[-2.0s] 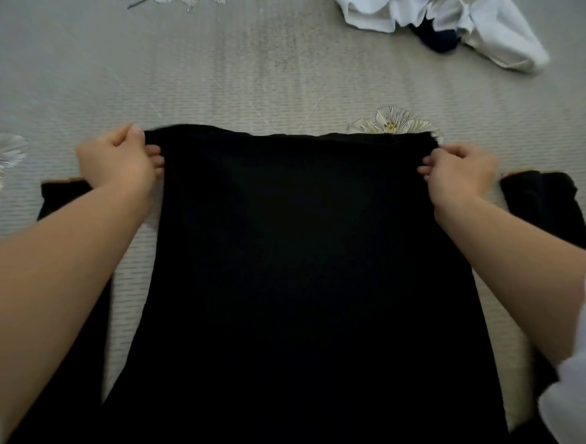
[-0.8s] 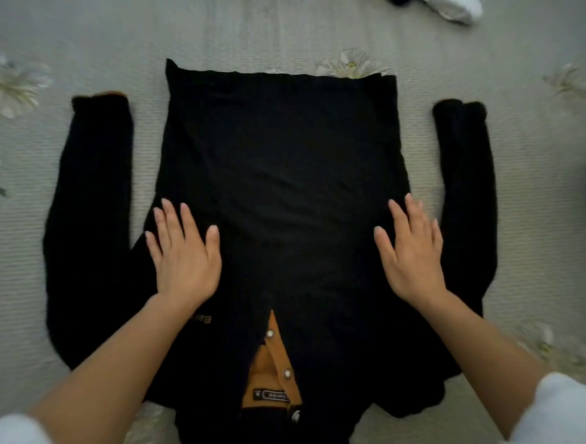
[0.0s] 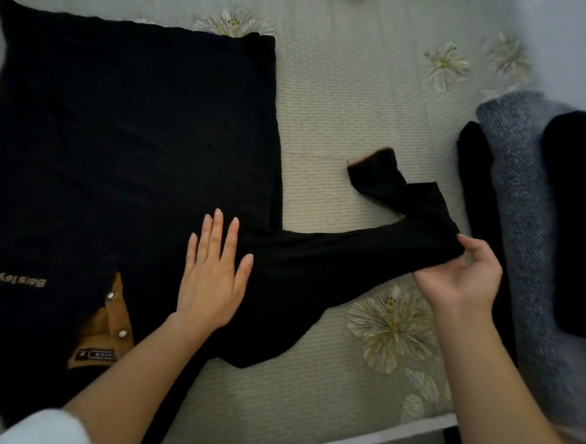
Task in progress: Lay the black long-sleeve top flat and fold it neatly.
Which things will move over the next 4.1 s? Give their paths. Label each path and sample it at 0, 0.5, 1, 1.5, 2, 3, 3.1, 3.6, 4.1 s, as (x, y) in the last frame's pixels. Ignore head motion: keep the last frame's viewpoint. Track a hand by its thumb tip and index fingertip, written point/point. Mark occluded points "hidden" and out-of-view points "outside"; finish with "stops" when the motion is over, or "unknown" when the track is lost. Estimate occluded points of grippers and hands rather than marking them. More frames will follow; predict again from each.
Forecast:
black long-sleeve top: (137, 192) (107, 202) (130, 201) (111, 211) (81, 233) (56, 239) (20, 241) (129, 227) (122, 229)
left hand: (249, 255)/(232, 217) (276, 310)/(274, 271) (235, 349)/(257, 331) outside outside outside outside outside outside
right hand: (452, 234)/(437, 211) (176, 132)/(185, 130) (228, 238)/(228, 193) (49, 440)/(49, 334) (68, 426)/(56, 368) (5, 307)/(21, 260) (4, 309)/(20, 260) (134, 249)/(132, 228) (93, 151)/(93, 157)

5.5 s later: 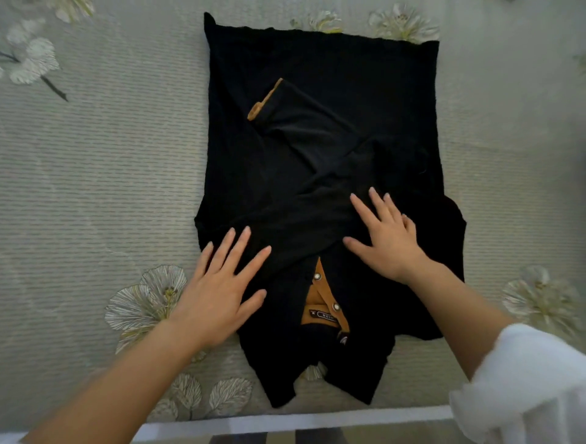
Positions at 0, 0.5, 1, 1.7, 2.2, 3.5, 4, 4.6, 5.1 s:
black long-sleeve top: (325, 201) (325, 203) (342, 259) (326, 226) (325, 219) (320, 247) (309, 241) (301, 237) (249, 257)
left hand: (266, 289)/(269, 245) (235, 362)/(281, 311) (314, 376)/(284, 392) (241, 130)/(232, 145) (230, 252)/(193, 246) (360, 281)/(327, 248) (447, 343)/(427, 282) (346, 294)/(353, 267) (209, 350)/(224, 350)
right hand: (346, 234)/(353, 193) (390, 338)/(365, 297) (421, 357)/(381, 341) (441, 162)/(442, 168) (431, 254)/(446, 270) (409, 173)/(410, 160) (445, 196)/(447, 205) (388, 167)/(385, 158) (266, 190)/(268, 168)

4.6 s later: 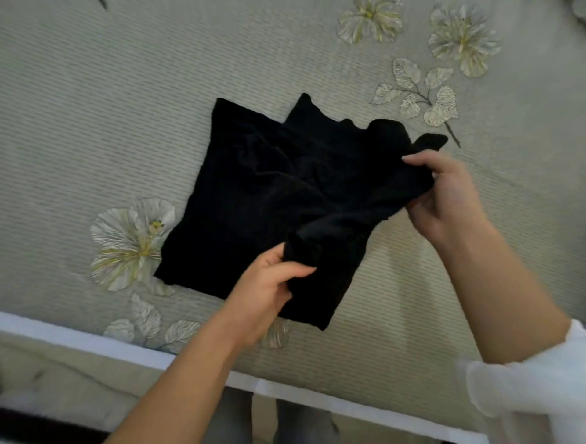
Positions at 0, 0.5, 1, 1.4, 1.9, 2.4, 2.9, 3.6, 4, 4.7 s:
black long-sleeve top: (293, 206) (237, 214) (242, 209) (242, 214) (247, 218) (234, 239) (485, 377) outside outside outside
left hand: (318, 270)/(333, 246) (176, 287)/(191, 293) (187, 231)/(182, 218) (213, 238)/(185, 198) (220, 246)/(197, 210) (178, 267)/(176, 256) (388, 307)/(375, 264) outside outside outside
right hand: (399, 163)/(400, 153) (274, 152)/(282, 132) (320, 200)/(325, 204) (306, 211)/(317, 182) (297, 198)/(291, 166) (318, 246)/(318, 248) outside/(583, 410) outside outside outside

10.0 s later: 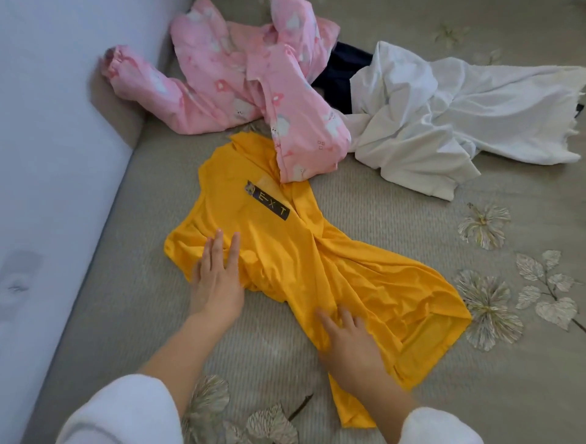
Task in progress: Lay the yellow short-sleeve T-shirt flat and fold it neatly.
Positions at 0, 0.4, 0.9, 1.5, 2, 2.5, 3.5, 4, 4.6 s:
yellow short-sleeve T-shirt: (307, 261) (326, 284) (352, 346) (398, 349) outside outside outside outside (571, 380)
left hand: (240, 274)/(231, 231) (288, 354)/(285, 360) (231, 325)/(187, 315) (268, 331)/(260, 329) unknown
right hand: (322, 346)/(319, 302) (427, 319)/(419, 312) (288, 416)/(300, 401) (433, 370)/(437, 384) unknown

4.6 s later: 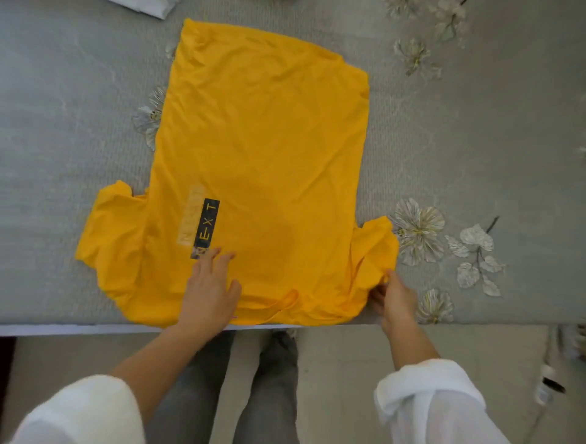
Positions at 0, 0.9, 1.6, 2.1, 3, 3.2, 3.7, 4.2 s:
yellow short-sleeve T-shirt: (256, 183) (261, 184) (259, 181) (248, 176) (254, 194) (255, 195) (257, 247) (259, 210)
left hand: (235, 278)/(228, 249) (329, 348)/(345, 310) (86, 279)/(81, 281) (64, 228)/(65, 230) (156, 338)/(190, 287) (175, 317)/(196, 286) (182, 352)/(178, 369) (195, 170)/(202, 176)
right hand: (380, 273)/(378, 283) (350, 270)/(346, 248) (223, 285)/(242, 233) (225, 290)/(243, 233) (327, 354)/(319, 295) (314, 333)/(310, 287) (342, 347)/(333, 358) (354, 211)/(345, 214)

